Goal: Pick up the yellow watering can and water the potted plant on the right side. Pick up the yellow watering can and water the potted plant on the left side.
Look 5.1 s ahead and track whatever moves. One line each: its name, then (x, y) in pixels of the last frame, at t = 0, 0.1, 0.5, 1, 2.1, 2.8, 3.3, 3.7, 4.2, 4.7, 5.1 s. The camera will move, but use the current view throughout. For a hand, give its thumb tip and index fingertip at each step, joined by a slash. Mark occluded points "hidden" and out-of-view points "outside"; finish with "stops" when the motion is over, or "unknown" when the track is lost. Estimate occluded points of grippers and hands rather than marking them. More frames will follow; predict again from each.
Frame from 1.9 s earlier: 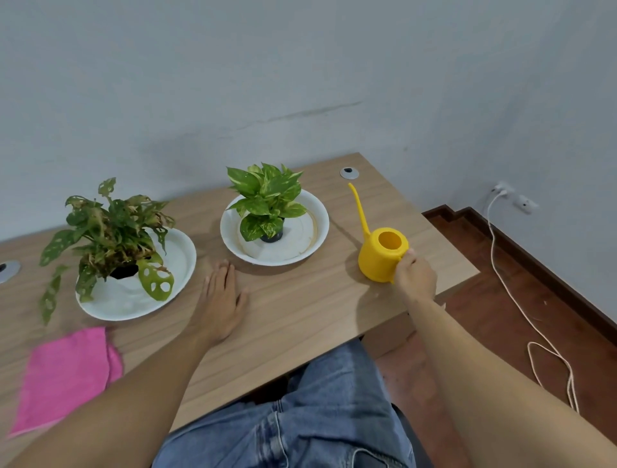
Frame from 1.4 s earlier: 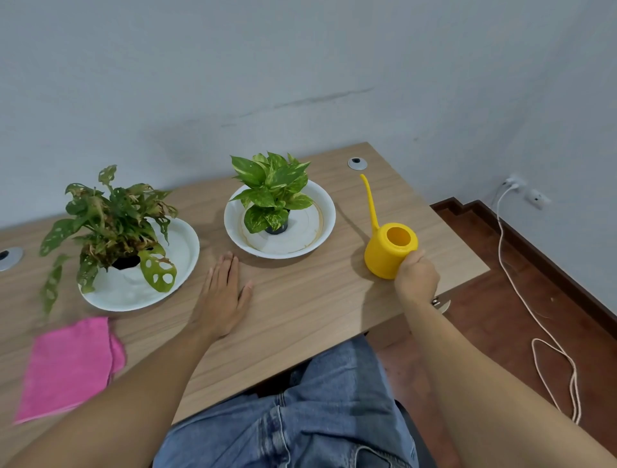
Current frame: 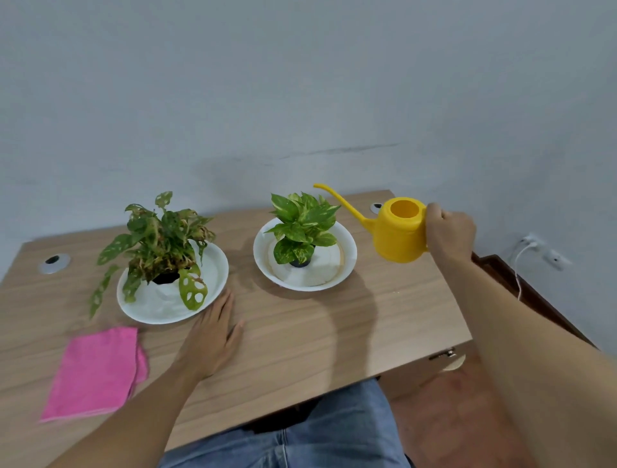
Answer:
yellow watering can: (400, 231) (396, 227) (388, 205) (391, 200) (419, 215) (424, 201) (419, 206) (434, 212) (418, 207) (393, 222) (363, 220)
left hand: (241, 322)/(230, 294) (241, 322)/(230, 294) (240, 323)/(229, 296) (238, 322)/(227, 294) (239, 322)/(228, 294) (239, 324)/(228, 298) (238, 323)/(228, 297) (238, 324)/(228, 296) (238, 326)/(227, 298) (232, 334)/(222, 305) (219, 344)/(208, 313)
right hand: (438, 210)/(439, 234) (430, 202)/(434, 227) (417, 175)/(427, 197) (417, 165)/(427, 188) (446, 177)/(461, 200) (455, 167)/(464, 191) (448, 169)/(464, 190) (466, 174)/(481, 199) (449, 172)/(460, 195) (421, 185)/(436, 208) (390, 183)/(404, 205)

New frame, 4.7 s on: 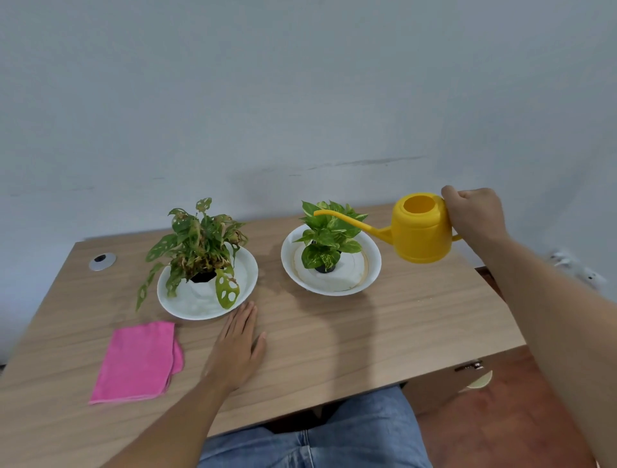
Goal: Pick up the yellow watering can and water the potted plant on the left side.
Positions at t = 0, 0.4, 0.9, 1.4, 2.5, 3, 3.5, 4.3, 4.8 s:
yellow watering can: (420, 229) (390, 227) (340, 212) (295, 198) (332, 203) (318, 196) (296, 200) (342, 210) (338, 226)
left hand: (261, 333)/(252, 305) (249, 342)/(238, 313) (227, 351)/(218, 322) stops
right hand: (448, 194)/(464, 215) (418, 192)/(432, 212) (364, 175)/(379, 191) (315, 161)/(329, 178) (352, 165)/(367, 181) (341, 161)/(353, 175) (314, 161)/(331, 176) (364, 173)/(377, 191) (360, 191)/(374, 208)

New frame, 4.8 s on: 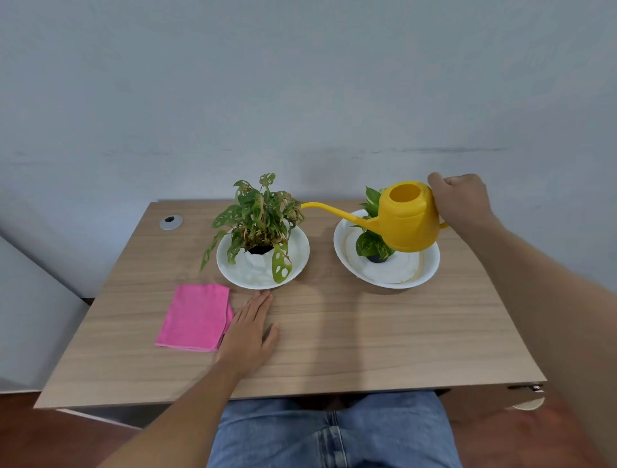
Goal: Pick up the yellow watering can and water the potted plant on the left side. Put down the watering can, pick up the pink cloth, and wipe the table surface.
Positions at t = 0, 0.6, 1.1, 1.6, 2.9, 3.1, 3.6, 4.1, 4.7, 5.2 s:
yellow watering can: (408, 217) (415, 257) (460, 295) (517, 311) (507, 314) stops
left hand: (276, 322)/(268, 293) (276, 323)/(269, 294) (309, 325)/(302, 294) (353, 319)/(348, 288) (351, 314)/(347, 283) (344, 310)/(339, 278) (304, 311)/(299, 283) (261, 324)/(258, 297) (192, 320)/(180, 300) (175, 323)/(161, 301)
right hand: (435, 181)/(451, 202) (450, 231)/(461, 257) (506, 281)/(499, 309) (574, 312)/(556, 329) (544, 297)/(546, 299) (511, 284)/(518, 281) (417, 279)/(419, 269) (356, 279)/(356, 272) (276, 292)/(272, 287) (207, 306)/(207, 290)

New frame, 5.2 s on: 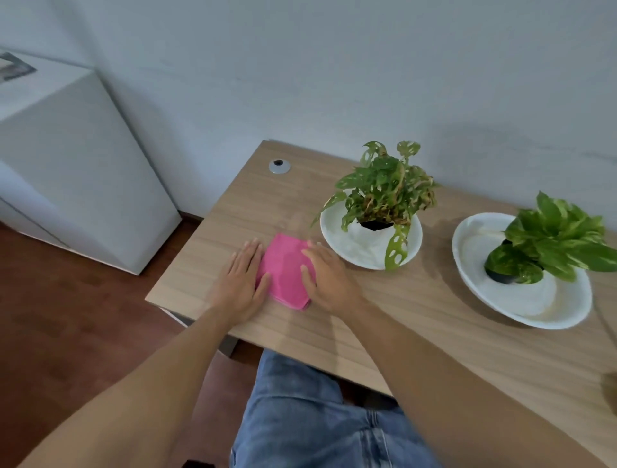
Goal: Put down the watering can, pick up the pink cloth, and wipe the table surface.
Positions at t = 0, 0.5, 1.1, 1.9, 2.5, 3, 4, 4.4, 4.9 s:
pink cloth: (288, 270) (290, 267) (336, 291) (372, 304) (422, 298) (383, 298) (407, 287) (423, 274) (446, 305)
left hand: (270, 270)/(260, 243) (264, 268)/(258, 245) (314, 272)/(309, 250) (340, 284)/(331, 251) (340, 284)/(331, 251) (339, 283)/(332, 251) (338, 283)/(332, 251) (337, 282)/(332, 251) (362, 299)/(375, 273)
right hand: (306, 265)/(307, 249) (279, 272)/(286, 246) (324, 295)/(326, 267) (362, 310)/(365, 281) (413, 301)/(418, 271) (373, 303)/(371, 274) (393, 285)/(411, 262) (413, 275)/(428, 252) (435, 312)/(446, 279)

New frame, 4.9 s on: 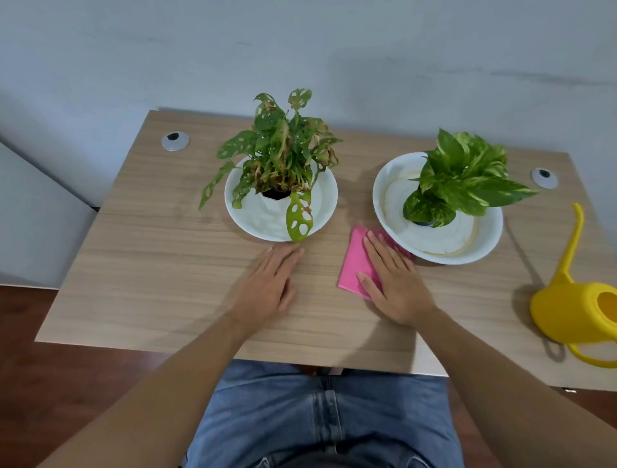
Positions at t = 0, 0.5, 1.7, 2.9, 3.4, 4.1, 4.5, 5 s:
pink cloth: (373, 262) (373, 256) (408, 273) (436, 278) (364, 240) (362, 263) (334, 267) (351, 241)
left hand: (287, 278)/(296, 248) (306, 278)/(301, 243) (306, 279)/(302, 244) (306, 281)/(302, 245) (308, 279)/(303, 245) (305, 279)/(302, 245) (304, 271)/(300, 245) (304, 277)/(300, 243)
right hand: (363, 273)/(369, 237) (362, 266)/(369, 231) (395, 284)/(402, 249) (421, 288)/(428, 253) (350, 250)/(352, 218) (348, 273)/(349, 239) (313, 277)/(315, 243) (337, 249)/(342, 215)

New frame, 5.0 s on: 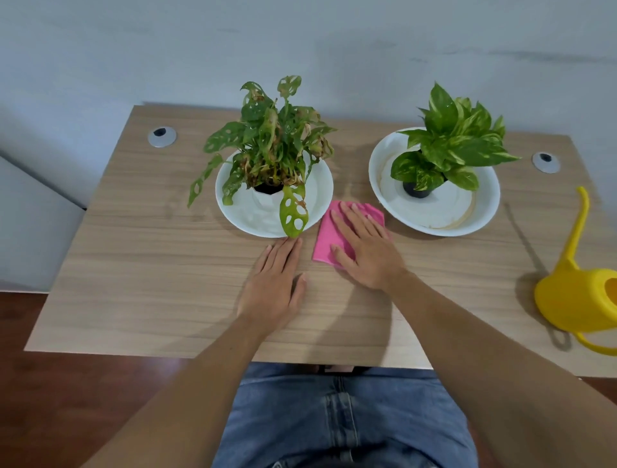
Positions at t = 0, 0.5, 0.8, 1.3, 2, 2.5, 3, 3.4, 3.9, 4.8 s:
pink cloth: (348, 234) (363, 247) (426, 269) (372, 251) (341, 255) (285, 274) (297, 274) (352, 240) (377, 270) (338, 264)
left hand: (301, 274)/(295, 239) (301, 274)/(295, 240) (301, 274)/(295, 241) (302, 275)/(296, 240) (294, 276)/(292, 243) (233, 270)/(232, 239) (229, 273)/(223, 236) stops
right hand: (334, 244)/(337, 209) (349, 256)/(355, 220) (410, 280)/(416, 243) (356, 260)/(358, 224) (326, 265)/(328, 230) (268, 286)/(263, 250) (281, 288)/(275, 250) (337, 249)/(341, 215) (361, 284)/(358, 247) (324, 279)/(319, 243)

